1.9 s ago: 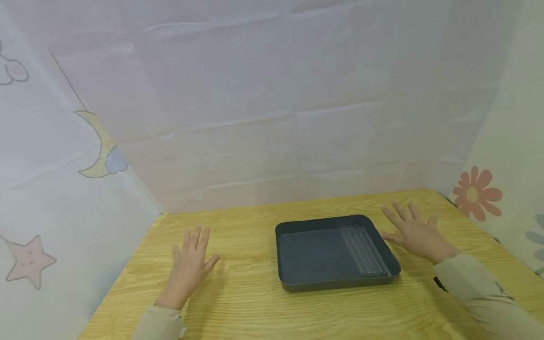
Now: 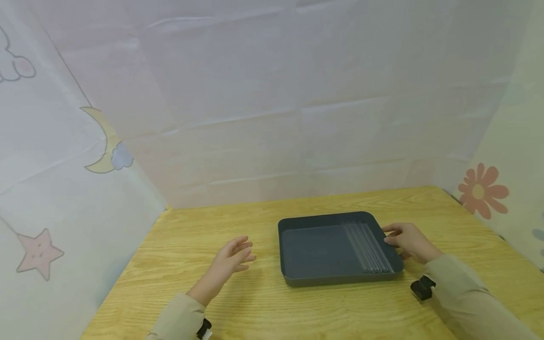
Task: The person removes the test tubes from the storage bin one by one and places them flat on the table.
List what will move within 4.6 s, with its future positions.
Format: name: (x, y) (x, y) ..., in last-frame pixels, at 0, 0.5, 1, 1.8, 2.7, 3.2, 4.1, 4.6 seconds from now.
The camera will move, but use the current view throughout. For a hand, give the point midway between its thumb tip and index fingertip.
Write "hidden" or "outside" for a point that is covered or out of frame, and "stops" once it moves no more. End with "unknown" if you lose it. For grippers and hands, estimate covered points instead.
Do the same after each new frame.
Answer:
left hand: (254, 244) (262, 242) (271, 237) (291, 235) (313, 232) (322, 231) unknown

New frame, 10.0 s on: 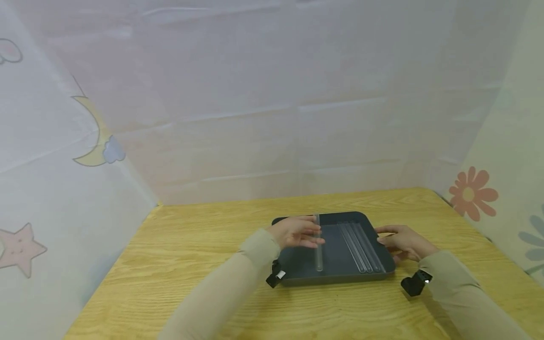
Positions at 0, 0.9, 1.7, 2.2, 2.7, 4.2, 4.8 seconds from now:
clear test tube: (319, 244) (308, 246) (298, 248) (290, 248) (283, 251) (265, 253) (260, 256)
left hand: (324, 222) (314, 225) (304, 227) (297, 226) (289, 230) (270, 234) (264, 235)

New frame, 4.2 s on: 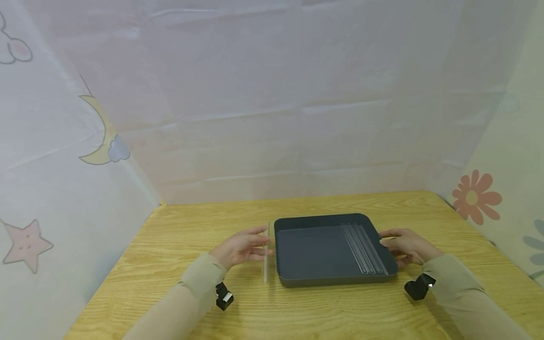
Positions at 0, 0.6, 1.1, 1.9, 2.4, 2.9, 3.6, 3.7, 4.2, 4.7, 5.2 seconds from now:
clear test tube: (267, 252) (261, 255) (258, 259) (254, 261) (254, 262) (254, 261) (270, 263) stops
left hand: (272, 234) (266, 236) (262, 240) (258, 242) (258, 245) (257, 247) (257, 240) (260, 239) (273, 235) (284, 233) (292, 230)

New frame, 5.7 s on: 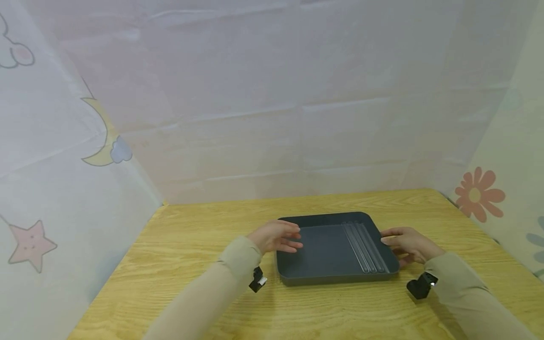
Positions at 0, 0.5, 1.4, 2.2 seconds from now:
left hand: (304, 229) (317, 231) (330, 231) (343, 232)

